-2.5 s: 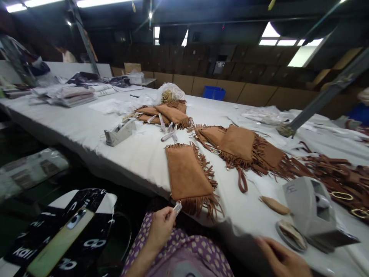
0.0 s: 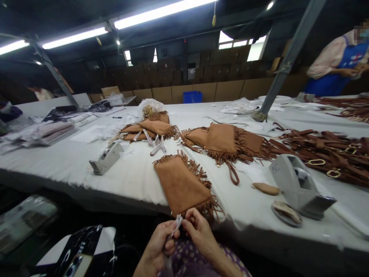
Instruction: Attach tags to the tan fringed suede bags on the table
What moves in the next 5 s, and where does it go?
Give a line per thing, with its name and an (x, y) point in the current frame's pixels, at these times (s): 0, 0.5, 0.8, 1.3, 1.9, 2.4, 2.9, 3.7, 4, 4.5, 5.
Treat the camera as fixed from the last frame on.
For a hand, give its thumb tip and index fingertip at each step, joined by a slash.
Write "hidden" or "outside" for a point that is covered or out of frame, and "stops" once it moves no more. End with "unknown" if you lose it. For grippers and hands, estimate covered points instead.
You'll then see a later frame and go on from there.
tan fringed suede bag: (182, 185) (183, 186) (183, 186) (185, 189) (188, 187) (181, 186) (174, 186) (181, 186) (187, 183) (183, 177) (177, 179)
left hand: (178, 221)/(178, 229) (177, 216)/(177, 227) (177, 219)/(180, 225) (178, 222)/(176, 243) (188, 213)/(184, 205) unknown
right hand: (182, 219)/(187, 220) (190, 216)/(188, 224) (178, 216)/(174, 229) (180, 222)/(177, 230) (184, 213)/(184, 221) unknown

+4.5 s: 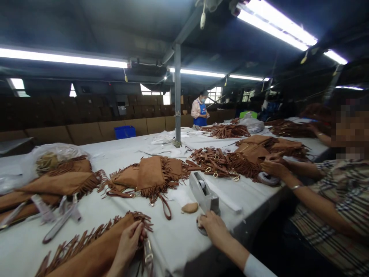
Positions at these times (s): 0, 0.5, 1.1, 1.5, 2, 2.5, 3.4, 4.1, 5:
tan fringed suede bag: (95, 252) (86, 262) (81, 268) (85, 265) (80, 272) (83, 272) (81, 274) (81, 272) (73, 275)
small white tissue wrapper: hidden (180, 196) (174, 195) (177, 193) (173, 195) (152, 208) (152, 211) (149, 210) (129, 275)
left hand: (145, 223)/(145, 235) (144, 225)/(146, 235) (143, 224)/(146, 233) (143, 223)/(145, 234) (142, 223)/(143, 227) (142, 225)/(143, 229) (142, 225)/(143, 229) (142, 226)/(142, 230) outside
right hand: (202, 217)/(202, 223) (201, 214)/(203, 222) (182, 199)/(181, 201) (183, 193)/(184, 196) (171, 197)/(173, 198) (150, 207)/(154, 210) (149, 208)/(153, 212) (146, 212)/(148, 216) outside

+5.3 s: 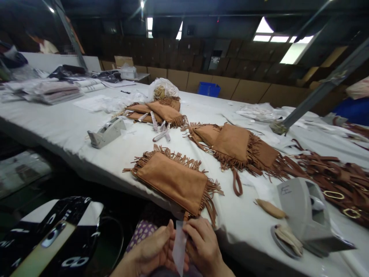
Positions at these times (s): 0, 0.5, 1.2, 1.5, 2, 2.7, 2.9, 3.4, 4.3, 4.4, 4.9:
small white tissue wrapper: (180, 246) (174, 239) (181, 238) (181, 243) (180, 237) (179, 240) (178, 239) (181, 229) (181, 230) (180, 231) (179, 234)
left hand: (175, 221)/(186, 244) (185, 227)/(182, 240) (186, 215)/(183, 219) (188, 226)/(187, 226) (186, 215)/(181, 215) (180, 211)/(174, 210) (179, 216)/(182, 223) (184, 218)/(185, 231) (179, 231)/(186, 221) (179, 234)/(185, 222) (178, 217)/(177, 216)
right hand: (190, 230)/(184, 228) (201, 217)/(189, 206) (197, 216)/(187, 208) (196, 217)/(184, 215) (198, 215)/(195, 198) (184, 217)/(187, 228) (184, 218)/(187, 230) (184, 217)/(185, 229) (182, 219)/(183, 233) stops

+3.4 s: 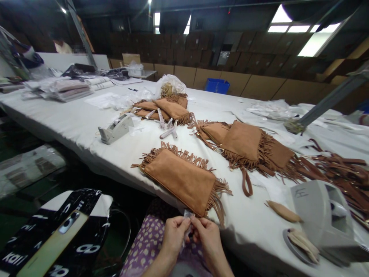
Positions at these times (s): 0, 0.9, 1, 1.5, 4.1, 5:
tan fringed suede bag: (181, 180) (182, 180) (182, 180) (181, 181) (173, 181) (178, 180)
piece of clear tape: hidden hidden hidden hidden outside (185, 221)
left hand: (191, 216)/(192, 228) (187, 228)/(193, 219) (186, 231)/(192, 220) (185, 214)/(184, 213) (194, 230)/(191, 233) (183, 225)/(189, 224)
right hand: (191, 215)/(193, 227) (190, 216)/(190, 231) (189, 216)/(190, 231) (190, 216)/(192, 230) outside (187, 219)/(186, 232)

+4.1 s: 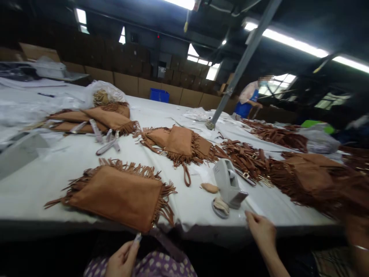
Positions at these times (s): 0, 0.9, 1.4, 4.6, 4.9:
tan fringed suede bag: (115, 196) (125, 193) (125, 193) hidden (125, 201)
small white tissue wrapper: (137, 240) (132, 241) (133, 239) hidden (135, 248)
piece of clear tape: (248, 208) (134, 234) (135, 234) hidden hidden
left hand: (142, 238)/(143, 243) (133, 240)/(140, 234) (134, 238)/(142, 242) unknown
right hand: (248, 210)/(247, 215) (135, 231)/(136, 245) (136, 232)/(145, 243) unknown

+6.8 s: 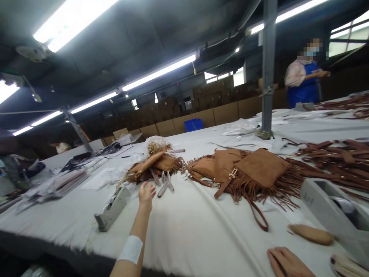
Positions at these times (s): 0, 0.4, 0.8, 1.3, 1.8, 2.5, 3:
tan fringed suede bag: (262, 168) (262, 168) (262, 168) (261, 171) (265, 169) (200, 206) (184, 229)
left hand: (149, 181)/(146, 179) (165, 216)/(166, 214) (164, 219)/(164, 215) (164, 218)/(164, 215) (164, 218)/(166, 215) (170, 214)/(188, 223) (180, 234)/(179, 231)

